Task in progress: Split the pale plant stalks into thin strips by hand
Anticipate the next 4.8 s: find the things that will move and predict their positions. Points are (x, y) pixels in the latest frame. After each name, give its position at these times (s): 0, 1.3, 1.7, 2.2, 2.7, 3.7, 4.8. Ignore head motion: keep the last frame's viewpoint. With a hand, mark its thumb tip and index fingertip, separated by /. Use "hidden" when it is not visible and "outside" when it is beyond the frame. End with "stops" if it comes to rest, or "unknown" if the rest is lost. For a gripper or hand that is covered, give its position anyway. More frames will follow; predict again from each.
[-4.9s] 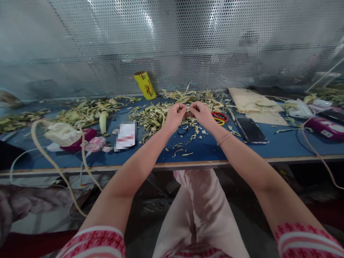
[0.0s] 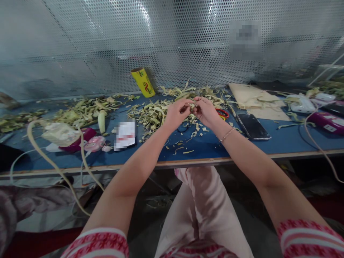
pale green stalk piece: (192, 106) (189, 99) (186, 100) (188, 98) (191, 99) (192, 100) (193, 102)
left hand: (189, 109)/(194, 104) (184, 105)/(188, 102) (183, 103)/(185, 97) (185, 99)/(189, 101) (188, 101)/(187, 102) (190, 108)/(189, 104) (190, 101)/(191, 103)
right hand: (194, 105)/(195, 99) (187, 107)/(191, 110) (186, 106)/(190, 108) (188, 108)/(192, 109) (190, 107)/(193, 109) stops

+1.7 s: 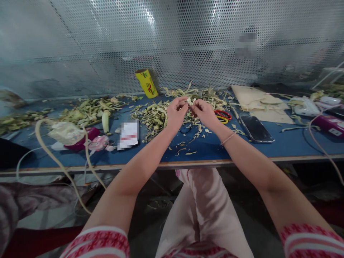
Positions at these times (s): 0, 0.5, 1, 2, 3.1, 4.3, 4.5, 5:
left hand: (186, 104)/(189, 99) (188, 100)/(192, 103) (192, 103)/(191, 103) (193, 109)/(193, 105) (194, 102)/(194, 104) (190, 101)/(189, 106) (190, 102)/(189, 107) (191, 104)/(190, 107)

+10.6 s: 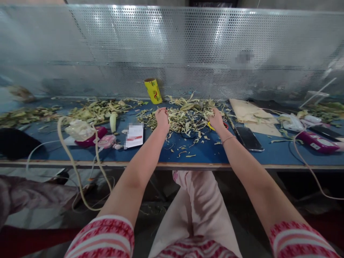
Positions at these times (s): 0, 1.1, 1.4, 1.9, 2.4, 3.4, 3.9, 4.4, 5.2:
pale green stalk piece: hidden (184, 100) (194, 105) (210, 105) (208, 104) (185, 106) (182, 106) (183, 106) (187, 108)
scissors with yellow and red handles: (216, 125) (216, 125) (216, 125) (216, 125) (216, 125) hidden hidden (200, 121) (199, 121)
right hand: (210, 117)/(209, 108) (184, 105)/(184, 107) (193, 108)/(194, 107) (209, 104)/(209, 103) (212, 104)/(214, 104) unknown

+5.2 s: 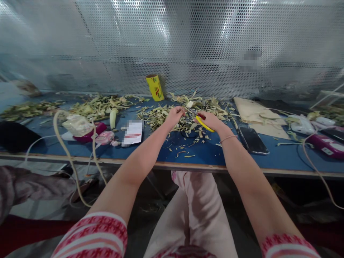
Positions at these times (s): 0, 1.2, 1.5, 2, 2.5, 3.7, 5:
pale green stalk piece: (189, 105) (187, 106) (188, 110) (191, 111) (195, 109) (196, 102) (167, 111)
scissors with yellow and red handles: (201, 120) (226, 122) stops
left hand: (185, 109)/(185, 115) (183, 109)/(182, 110) (188, 113)/(189, 112) (193, 112)/(191, 116) (195, 112)/(193, 118) (193, 116)/(190, 106) (166, 102)/(165, 102)
right hand: (194, 120)/(196, 117) (208, 115)/(210, 112) (188, 113)/(190, 112) (192, 111)/(192, 111) (196, 108)/(194, 106) (205, 97)/(203, 96) (200, 111)/(198, 111)

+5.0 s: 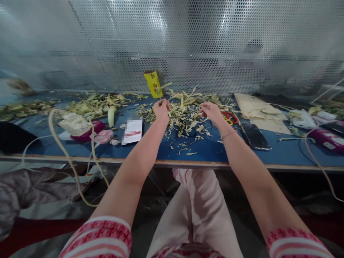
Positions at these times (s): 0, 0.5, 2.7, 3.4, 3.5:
long broad pale stalk: (111, 115) (111, 115) (134, 95) (210, 99) (206, 101)
left hand: (166, 98)/(165, 99) (170, 99)/(170, 98) (134, 90)/(136, 87) (200, 109)/(198, 106) (197, 107)/(194, 107)
right hand: (201, 107)/(198, 107) (203, 111)/(199, 110) (197, 114)/(195, 116) (202, 101)/(201, 102) (199, 104)/(197, 104)

